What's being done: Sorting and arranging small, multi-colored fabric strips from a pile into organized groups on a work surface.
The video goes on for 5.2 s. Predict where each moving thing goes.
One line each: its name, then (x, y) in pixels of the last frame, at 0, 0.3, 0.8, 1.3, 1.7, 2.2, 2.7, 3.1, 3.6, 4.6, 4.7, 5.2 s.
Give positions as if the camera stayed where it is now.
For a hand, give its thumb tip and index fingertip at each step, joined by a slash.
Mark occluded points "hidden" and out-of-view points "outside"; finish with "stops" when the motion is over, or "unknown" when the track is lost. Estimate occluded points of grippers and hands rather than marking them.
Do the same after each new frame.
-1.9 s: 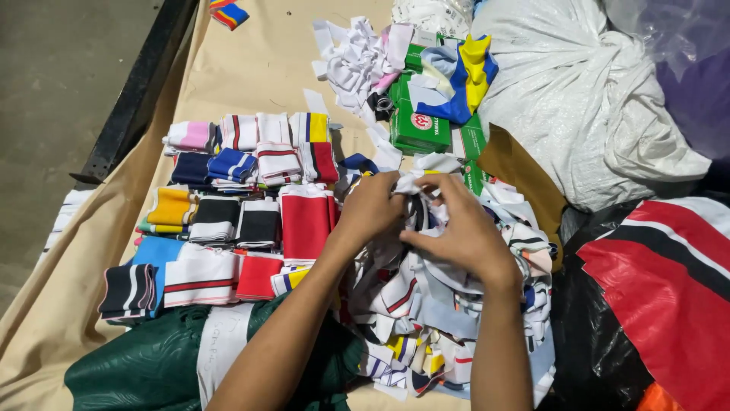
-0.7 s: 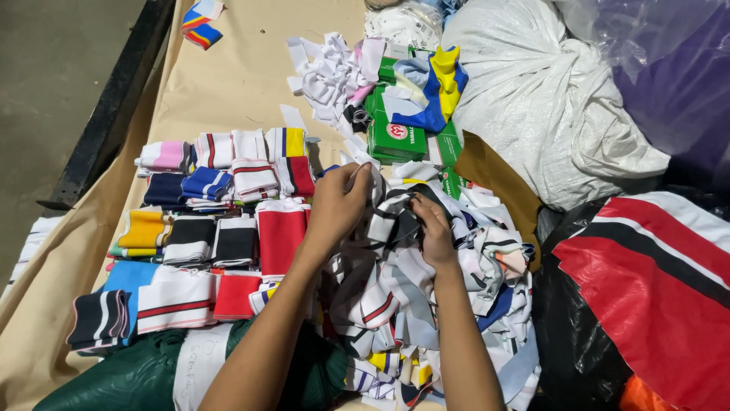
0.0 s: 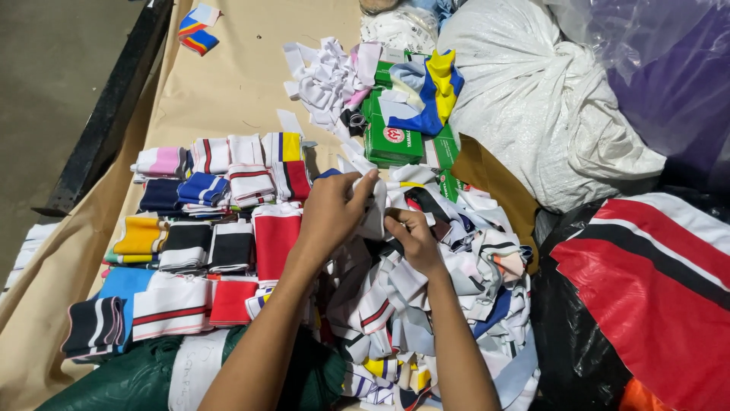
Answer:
white fabric strips with black stripe: (374, 212) (382, 198) (388, 203) (388, 208) (379, 203) (397, 216) (379, 201) (370, 188) (379, 203) (380, 214) (373, 213) (352, 196)
left hand: (374, 175)/(368, 194) (372, 179)/(367, 180) (386, 221)/(368, 200) (367, 202)/(362, 191) (355, 172)/(371, 167) (396, 214)/(390, 202) (374, 181)/(373, 165) (368, 173)/(352, 127) (391, 192)/(382, 141) (380, 221)/(368, 223) (375, 189)/(363, 202) (332, 136)/(356, 146)
right hand: (384, 221)/(382, 235) (382, 219)/(384, 226) (400, 211)/(400, 213) (409, 199)/(412, 188) (409, 200)/(402, 190) (417, 202)/(399, 204) (393, 217)/(394, 198) (402, 199)/(392, 198) (384, 223)/(390, 227) (397, 202)/(404, 190) (384, 224)/(395, 200) (446, 256)/(419, 237)

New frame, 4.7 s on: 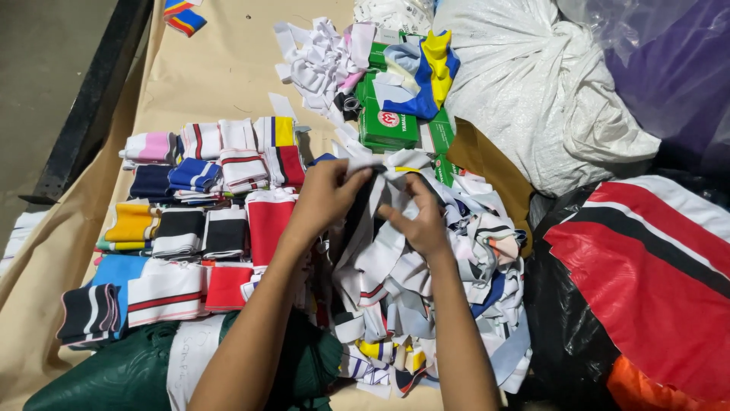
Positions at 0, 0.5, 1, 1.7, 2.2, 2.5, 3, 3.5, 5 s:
white fabric strips with black stripe: (367, 200) (345, 182) (384, 205) (381, 210) (376, 222) (373, 206) (384, 214) (366, 207) (380, 204)
left hand: (368, 175)/(356, 188) (323, 120)/(348, 131) (404, 211)/(420, 153) (370, 156)/(357, 196) (358, 165)/(353, 197) (375, 167)/(365, 194) (394, 184)/(375, 216) (349, 141)/(350, 180) (383, 191)/(365, 211)
right hand: (377, 210)/(389, 186) (440, 242)/(414, 223) (420, 151)/(384, 164) (399, 227)/(396, 233) (404, 261)/(386, 272) (396, 183)/(373, 180) (393, 211)/(410, 193) (394, 183)/(387, 186) (401, 188)/(396, 173)

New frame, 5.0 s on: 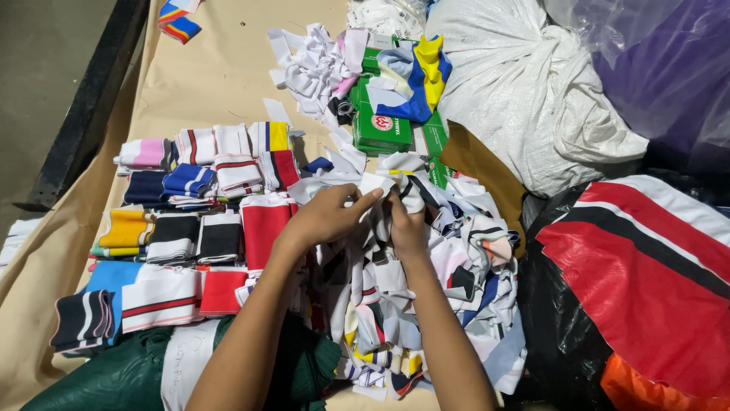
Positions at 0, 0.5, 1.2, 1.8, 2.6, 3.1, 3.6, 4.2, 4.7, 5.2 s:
white fabric strips with black stripe: (376, 205) (370, 203) (376, 203) (369, 204) (372, 195) (368, 208) (358, 208) (348, 208) (352, 208) (359, 214)
left hand: (379, 192)/(362, 213) (357, 161)/(364, 160) (377, 209)/(356, 184) (377, 205)/(383, 182) (379, 183)/(379, 148) (386, 210)/(382, 185) (352, 178)/(361, 169) (349, 156)/(357, 147) (366, 168)/(374, 159) (372, 170)/(379, 147)
right hand: (397, 190)/(392, 175) (362, 200)/(365, 189) (388, 193)/(390, 180) (374, 201)/(367, 216) (348, 218)/(353, 215) (375, 200)/(374, 195) (360, 207)/(365, 191) (373, 216)/(379, 225) (364, 199)/(365, 199) (391, 221)/(377, 177)

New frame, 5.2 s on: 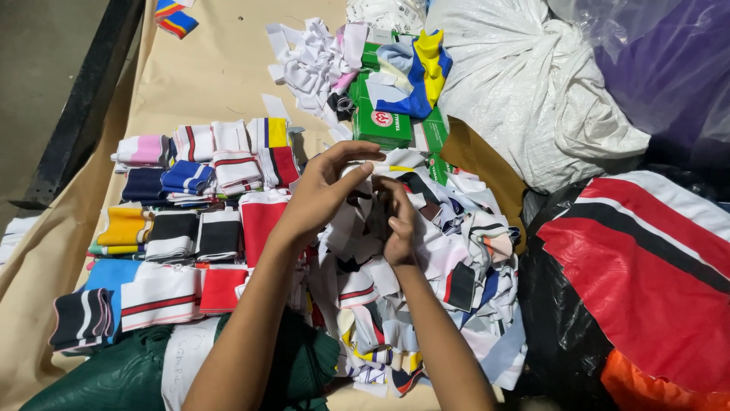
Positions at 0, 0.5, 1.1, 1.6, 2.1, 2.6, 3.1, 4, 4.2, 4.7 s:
white fabric strips with black stripe: (358, 212) (358, 201) (372, 206) (342, 179) (371, 205) (379, 219) (348, 174) (376, 198) (377, 203) (363, 202)
left hand: (371, 167)/(378, 144) (361, 178)/(370, 141) (363, 158)/(368, 213) (324, 142)/(298, 121) (355, 157)/(348, 190) (386, 208)/(389, 220) (324, 143)/(318, 123) (364, 195)/(359, 205) (365, 161)/(364, 219) (354, 163)/(332, 136)
right hand: (390, 219)/(377, 174) (353, 202)/(365, 216) (398, 186)/(391, 168) (384, 215)/(372, 218) (397, 196)/(368, 169) (410, 179)/(374, 158) (358, 225)/(361, 232) (399, 186)/(385, 157) (405, 185)/(387, 158) (372, 216)/(340, 222)

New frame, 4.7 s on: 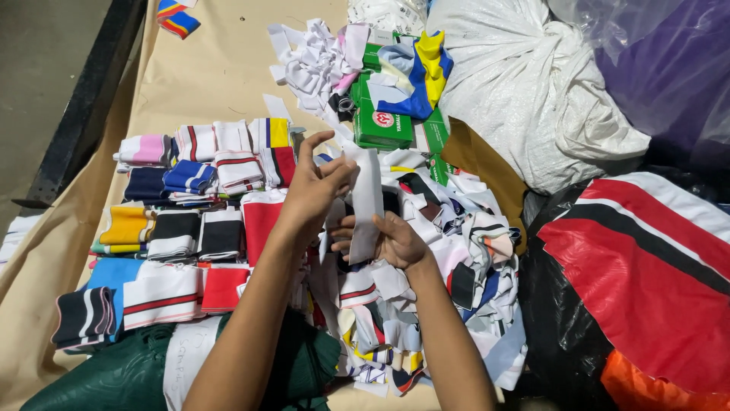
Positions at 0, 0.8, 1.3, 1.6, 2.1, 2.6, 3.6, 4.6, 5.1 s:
white fabric strips with black stripe: (364, 203) (372, 210) (371, 205) (353, 191) (357, 193) (352, 195) (358, 190) (373, 196) (372, 194)
left hand: (355, 164)/(333, 137) (358, 233)/(387, 166) (362, 209)/(377, 182) (350, 164)/(350, 152) (362, 161)/(353, 160) (354, 174)/(332, 157) (359, 177)/(351, 143) (375, 200)/(376, 186) (371, 186)/(369, 190)
right hand: (372, 217)/(341, 223) (406, 183)/(356, 192) (411, 178)/(356, 189) (395, 187)/(359, 212) (363, 195)/(355, 190) (357, 209)/(352, 205) (385, 193)/(378, 194) (405, 189)/(399, 179) (411, 186)/(394, 180)

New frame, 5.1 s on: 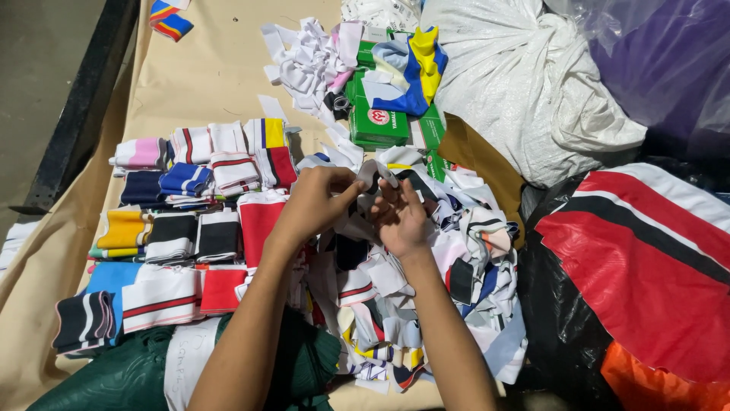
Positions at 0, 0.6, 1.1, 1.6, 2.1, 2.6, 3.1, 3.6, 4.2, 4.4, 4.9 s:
white fabric strips with black stripe: (367, 192) (357, 198) (363, 191) (362, 189) (363, 190) (356, 184) (351, 179) (351, 181) (351, 187) (347, 191) (358, 207)
left hand: (365, 185)/(364, 188) (357, 182)/(361, 187) (371, 195)/(356, 158) (358, 179)/(354, 184) (361, 182)/(362, 181) (361, 162)/(372, 155) (332, 138)/(351, 131) (338, 140)/(358, 141) (354, 161)/(364, 165) (346, 168)/(351, 169) (367, 155)/(384, 183)
right hand: (407, 184)/(389, 178) (354, 199)/(364, 179) (372, 191)/(373, 188) (381, 182)/(377, 183) (381, 183)/(379, 180) (360, 201)/(355, 201) (364, 198)/(370, 209) (361, 197)/(375, 197) (357, 200)/(357, 195) (356, 198)/(354, 193) (374, 195)/(370, 195)

